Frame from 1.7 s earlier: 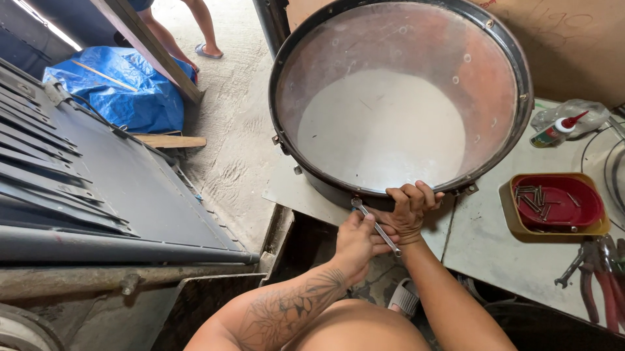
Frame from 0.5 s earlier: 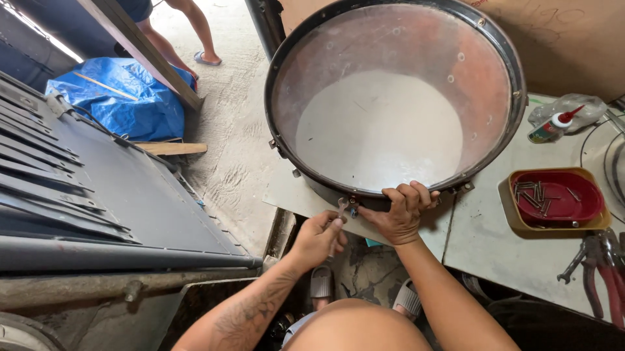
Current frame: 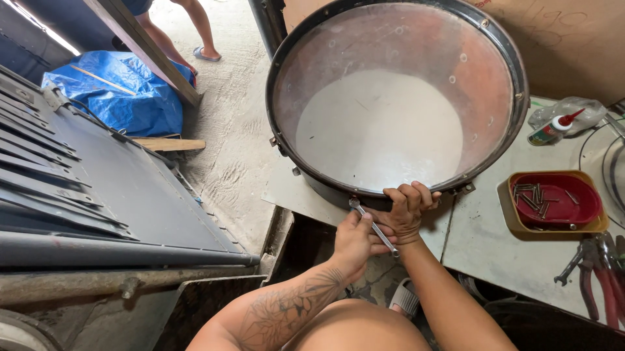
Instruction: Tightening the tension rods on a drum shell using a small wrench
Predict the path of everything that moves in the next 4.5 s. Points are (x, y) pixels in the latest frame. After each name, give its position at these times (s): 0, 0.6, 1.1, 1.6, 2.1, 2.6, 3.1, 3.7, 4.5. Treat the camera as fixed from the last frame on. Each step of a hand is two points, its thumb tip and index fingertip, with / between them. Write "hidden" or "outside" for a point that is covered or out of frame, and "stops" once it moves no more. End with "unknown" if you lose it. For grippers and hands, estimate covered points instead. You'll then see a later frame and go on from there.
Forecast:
black drum with clear head: (397, 102) (397, 102) (397, 100) (398, 99) (399, 100) (398, 104) (404, 108) (390, 92) (369, 111)
small silver wrench: (375, 228) (326, 201) (344, 230) (371, 228) (329, 200) (304, 256) (258, 239) (291, 180) (264, 148)
left hand: (367, 216)/(374, 218) (338, 205)/(326, 204) (345, 223)/(353, 226) (367, 214)/(374, 221) (333, 204)/(324, 202) (310, 264)/(293, 270) (268, 234)/(259, 253) (323, 178)/(292, 166) (294, 162)/(274, 143)
right hand: (363, 199)/(387, 192) (355, 200)/(389, 196) (356, 200)/(387, 195) (360, 201)/(388, 191) (355, 200)/(388, 196) (360, 218)/(385, 209) (359, 224)/(381, 207) (385, 221)/(392, 202) (414, 220)/(429, 197)

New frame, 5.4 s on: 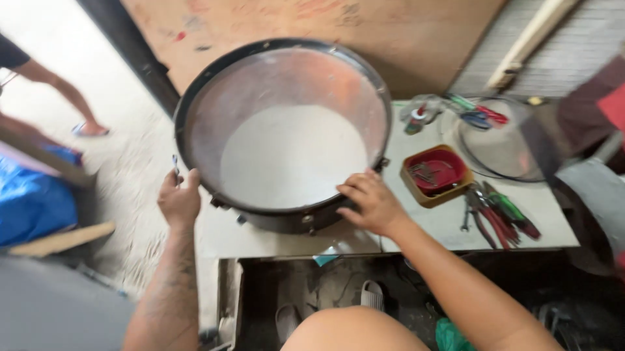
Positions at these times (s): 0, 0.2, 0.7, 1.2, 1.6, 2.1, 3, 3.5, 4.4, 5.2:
black drum with clear head: (283, 132) (288, 131) (292, 137) (295, 135) (295, 136) (297, 135) (296, 134) stops
small silver wrench: (177, 173) (207, 215) (296, 266) (322, 255) (298, 258) (275, 254) (281, 251) (288, 259) (272, 240) (318, 250)
left hand: (193, 172)/(186, 175) (205, 219)/(216, 224) (296, 261)/(299, 259) (314, 247)/(318, 251) (303, 258)/(309, 256) (276, 257)/(278, 251) (288, 249)/(290, 245) (288, 255)/(293, 252) (282, 239)/(277, 244) (304, 237)/(312, 237)
right hand: (339, 211)/(338, 188) (339, 203)/(341, 193) (327, 218)/(329, 207) (301, 234)/(313, 216) (296, 239)/(311, 217) (297, 238)/(311, 216) (297, 235)/(313, 215) (294, 235)/(310, 215) (295, 233)/(310, 214) (301, 225)/(307, 210)

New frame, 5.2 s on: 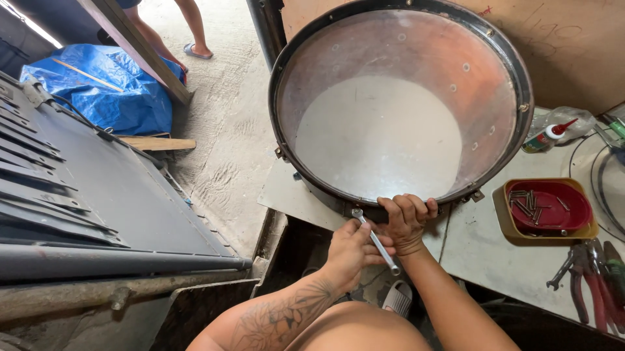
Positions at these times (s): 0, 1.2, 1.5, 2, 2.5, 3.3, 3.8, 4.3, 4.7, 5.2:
small silver wrench: (376, 242) (368, 241) (360, 237) (332, 212) (372, 241) (334, 211) (371, 240) (337, 218) (336, 225) (372, 236)
left hand: (367, 224)/(374, 227) (363, 227)/(369, 228) (363, 224)/(369, 231) (340, 215)/(326, 216) (364, 225)/(371, 227) (342, 216)/(330, 215) (363, 223)/(372, 226) (349, 215)/(339, 220) (340, 220)/(341, 218) (365, 217)/(370, 228)

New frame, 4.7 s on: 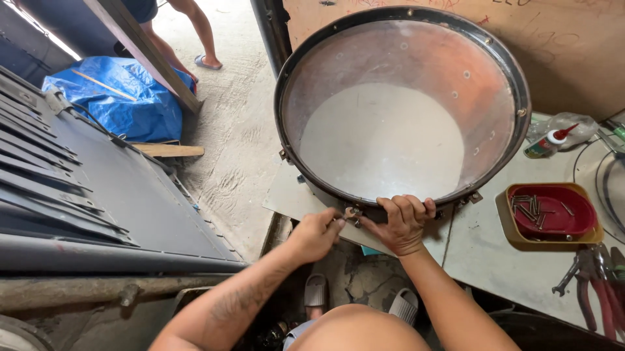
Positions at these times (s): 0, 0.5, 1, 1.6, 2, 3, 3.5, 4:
small silver wrench: (338, 227) (374, 238) (338, 212) (379, 240) (348, 229) (377, 238) (338, 211) (289, 211)
left hand: (342, 222)/(343, 220) (367, 219)/(371, 229) (348, 214)/(336, 212) (365, 222)/(373, 225) (352, 220)/(357, 230) (368, 219)/(372, 227) (344, 216)/(333, 211) (302, 211)/(296, 212)
right hand: (358, 214)/(380, 201) (368, 218)/(382, 199) (360, 216)/(382, 202) (366, 216)/(381, 199) (360, 214)/(380, 202) (369, 221)/(382, 200) (360, 215)/(381, 202) (396, 228)/(410, 208)

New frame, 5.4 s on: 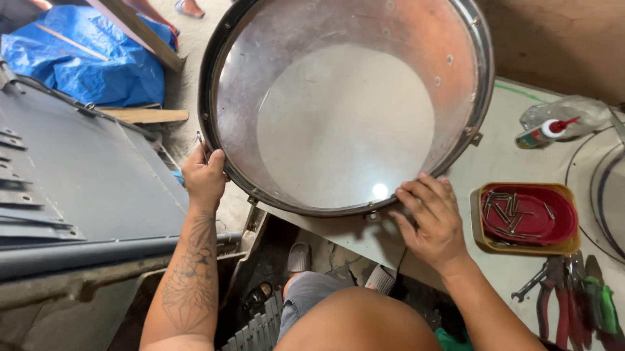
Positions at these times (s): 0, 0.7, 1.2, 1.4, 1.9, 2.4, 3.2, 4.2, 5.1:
black drum with clear head: (346, 98) (336, 98) (327, 100) (320, 105) (333, 100) (340, 97) stops
small silver wrench: (205, 150) (203, 81) (237, 201) (247, 222) (306, 241) (326, 237) (282, 222) (327, 235) (285, 214)
left hand: (217, 151)/(218, 145) (217, 88)/(207, 77) (236, 200)/(244, 200) (246, 225)/(256, 220) (305, 230)/(314, 228) (314, 218)/(323, 221) (282, 224)/(289, 221) (315, 219)/(324, 221) (289, 216)/(290, 226)
right hand: (388, 210)/(396, 191) (318, 216)/(333, 199) (310, 211)/(329, 201) (297, 214)/(326, 200) (308, 210)/(330, 199) (318, 207)/(330, 193) (305, 211)/(327, 198) (317, 203)/(327, 192) (305, 211)/(327, 197)

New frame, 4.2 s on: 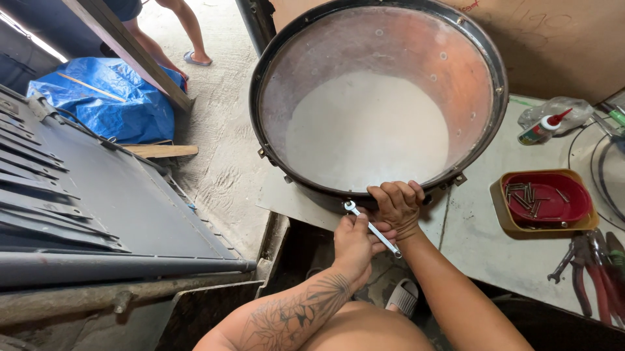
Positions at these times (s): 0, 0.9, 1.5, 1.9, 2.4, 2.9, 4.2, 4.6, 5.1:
small silver wrench: (373, 229) (332, 212) (346, 237) (374, 228) (346, 229) (322, 208) (330, 214) (326, 213) (368, 234)
left hand: (361, 214)/(368, 217) (337, 212)/(337, 223) (348, 224)/(353, 225) (364, 214)/(369, 217) (347, 217)/(356, 223) (327, 209)/(316, 214) (339, 213)/(333, 223) (330, 216)/(322, 219) (360, 218)/(369, 221)

